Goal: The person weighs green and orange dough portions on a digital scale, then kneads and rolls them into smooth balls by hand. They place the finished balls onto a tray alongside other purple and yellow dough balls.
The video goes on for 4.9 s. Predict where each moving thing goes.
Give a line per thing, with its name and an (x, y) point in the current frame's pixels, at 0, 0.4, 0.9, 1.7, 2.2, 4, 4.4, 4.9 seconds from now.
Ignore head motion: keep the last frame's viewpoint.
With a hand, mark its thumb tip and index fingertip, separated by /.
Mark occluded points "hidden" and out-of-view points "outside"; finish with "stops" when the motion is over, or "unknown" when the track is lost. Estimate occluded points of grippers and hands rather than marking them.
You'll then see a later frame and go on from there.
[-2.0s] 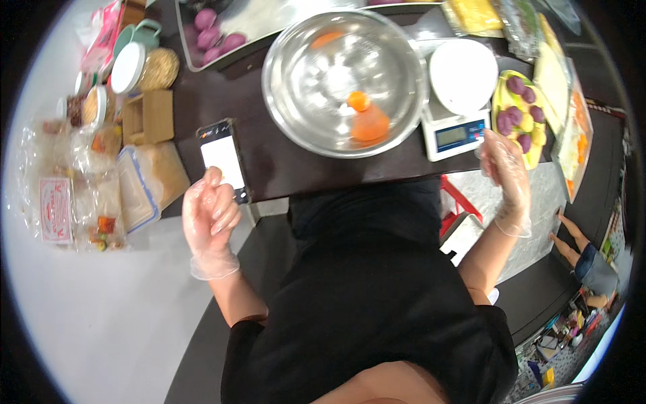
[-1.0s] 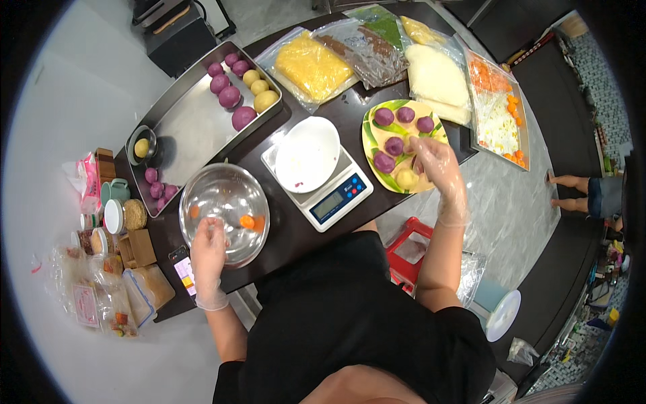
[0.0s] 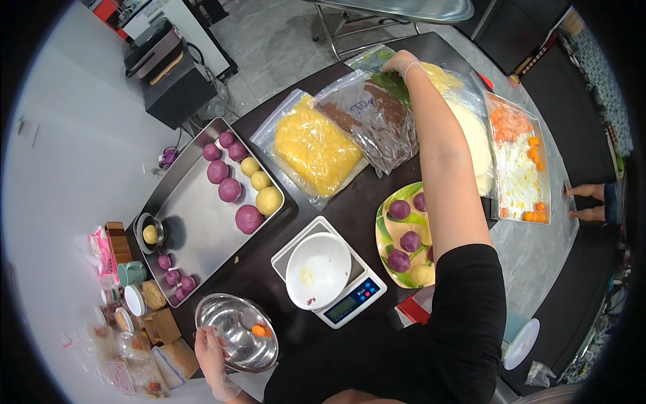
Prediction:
clear plastic bag of green dough: (386, 77) (388, 75) (374, 30) (345, 132) (337, 130) (332, 127) (341, 133) (331, 114)
left hand: (208, 328)/(215, 332) (209, 327)/(217, 332) (207, 324)/(214, 330) (249, 244)/(242, 234) (341, 176)/(338, 162) (336, 157)/(331, 152) (326, 122)/(317, 117) (342, 132)/(332, 128)
right hand: (383, 71)/(392, 65) (393, 62)/(402, 59) (395, 14)/(397, 16) (396, 161)/(394, 133) (473, 199)/(474, 192) (349, 158)/(344, 168) (353, 165)/(360, 170) (335, 131)/(347, 112)

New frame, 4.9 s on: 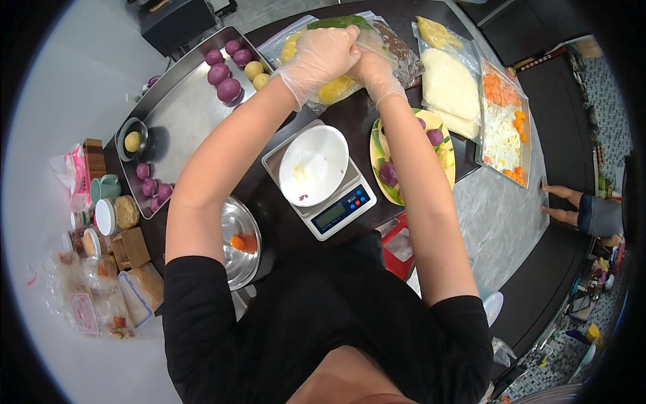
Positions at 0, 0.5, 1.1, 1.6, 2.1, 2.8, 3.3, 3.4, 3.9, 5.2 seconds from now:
clear plastic bag of green dough: (343, 36) (343, 39) (349, 40) (354, 39) (342, 56) (335, 42) (339, 36) (338, 37) (333, 47) (330, 76)
green dough portion: hidden hidden hidden hidden hidden hidden (335, 51) (346, 47) (373, 93) (315, 169)
left hand: (354, 48)/(345, 44) (359, 52)/(351, 47) (347, 43)/(339, 38) (345, 44)/(339, 39) (335, 50)/(326, 46) (326, 52)/(318, 49) (329, 37)/(321, 34) (329, 37)/(321, 34) (338, 61)/(326, 54) (206, 244)/(200, 229)
right hand: (340, 55)/(354, 43) (341, 49)/(350, 43) (350, 67)/(358, 47) (326, 45)/(330, 37) (313, 48)/(316, 41) (325, 62)/(325, 53) (333, 53)/(334, 39) (334, 57)/(338, 40) (373, 76)/(364, 75) (342, 149)/(337, 137)

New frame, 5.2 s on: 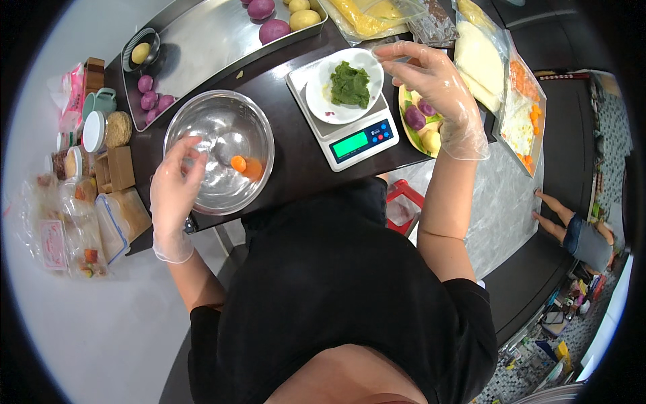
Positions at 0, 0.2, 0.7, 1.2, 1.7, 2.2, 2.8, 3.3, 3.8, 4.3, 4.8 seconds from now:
small orange ball: (238, 163) (238, 163) (238, 163) (238, 164) (240, 163) (236, 159) (224, 156) (280, 110) (330, 99) stops
left hand: (204, 159)/(199, 142) (217, 168)/(214, 140) (230, 175)/(232, 152) (238, 177)/(239, 155) (240, 174)/(236, 155) (238, 167)/(228, 156) (226, 164)/(216, 152) (278, 121)/(271, 101) (299, 101)/(298, 75) (257, 104)/(253, 75) (252, 99)/(251, 70)
right hand: (385, 67)/(379, 59) (390, 72)/(385, 61) (363, 98)/(355, 74) (355, 97)/(352, 75) (353, 88)/(355, 77) (393, 13)/(390, 7) (392, 23)/(390, 17) (381, 55)/(377, 46) (391, 76)/(388, 64) (388, 75)/(385, 61) (400, 59)/(397, 49)

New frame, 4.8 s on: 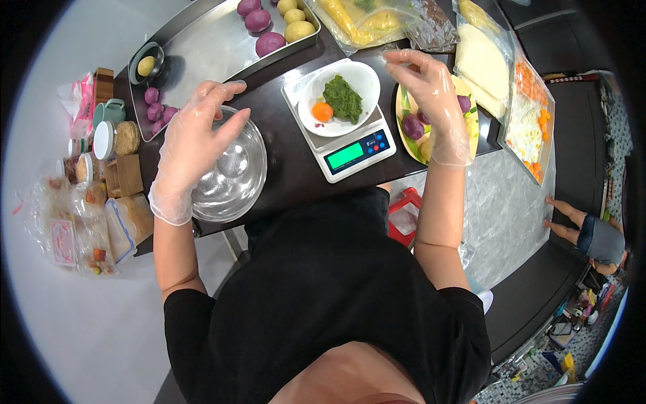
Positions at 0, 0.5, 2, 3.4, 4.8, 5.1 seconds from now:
clear plastic bag of green dough: (373, 14) outside stops
green dough portion: (342, 99) (342, 99) (342, 99) (342, 99) (341, 86) (242, 141)
left hand: (244, 115)/(242, 86) (322, 8)/outside (309, 9)/outside (199, 124)/(201, 100) (202, 157)/(206, 143) (220, 122)/(252, 110)
right hand: (392, 67)/(391, 57) (365, 14)/outside (360, 66)/(352, 52) (383, 12)/(386, 12) (337, 102)/(331, 70) (237, 169)/(213, 116)

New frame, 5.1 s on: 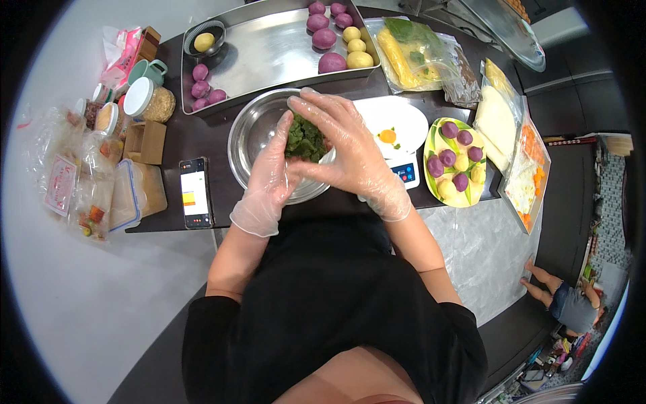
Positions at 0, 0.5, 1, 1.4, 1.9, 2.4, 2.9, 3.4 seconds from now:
green dough portion: (305, 139) (295, 147) (290, 137) (297, 132) (310, 139) (298, 134) (326, 127) (318, 133)
left hand: (284, 117)/(313, 116) (285, 119)/(307, 110) (277, 106)/(314, 97) (271, 107)/(311, 93) (296, 112)/(337, 103) (275, 110)/(311, 101) (285, 114)/(320, 104) (297, 120)/(329, 110)
right hand: (296, 163)/(294, 106) (278, 138)/(275, 118) (285, 140)/(282, 124) (280, 133)/(280, 118) (277, 137)/(279, 125) (283, 137)/(280, 121) (291, 135)/(288, 121) (295, 138)/(293, 120)

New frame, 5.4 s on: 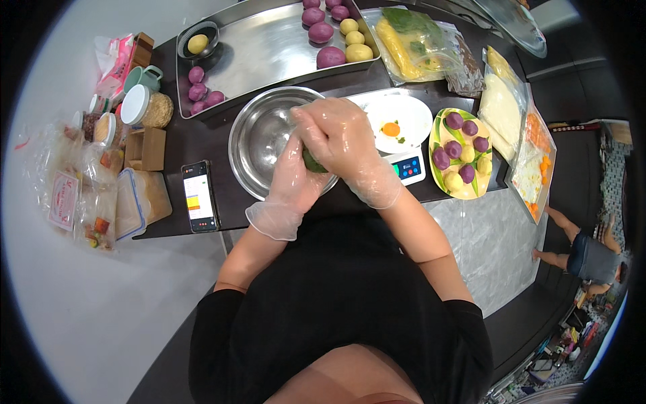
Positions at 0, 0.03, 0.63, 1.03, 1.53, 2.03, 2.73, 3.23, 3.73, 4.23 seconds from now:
green dough portion: (315, 157) (314, 157) (295, 133) (313, 139) (312, 140) (316, 135) (338, 154) (345, 159) (350, 146) (344, 140)
small orange ball: (391, 129) (391, 129) (390, 124) (339, 126) (343, 135) (326, 141) (334, 153) (345, 158) (351, 141) (346, 132)
left hand: (298, 122)/(321, 114) (298, 122)/(321, 115) (293, 118)/(311, 117) (307, 129)/(317, 119) (315, 137)/(323, 121) (313, 131)/(322, 117) (328, 143)/(345, 132) (341, 154)/(350, 134) (324, 133)/(351, 128) (318, 126)/(351, 119)
right hand: (295, 119)/(300, 120) (293, 119)/(298, 119) (389, 129)/(386, 115) (341, 138)/(338, 114) (344, 150)/(346, 126) (328, 152)/(330, 132) (329, 186)/(334, 120) (320, 190)/(325, 125) (326, 180)/(340, 103) (317, 169)/(339, 104)

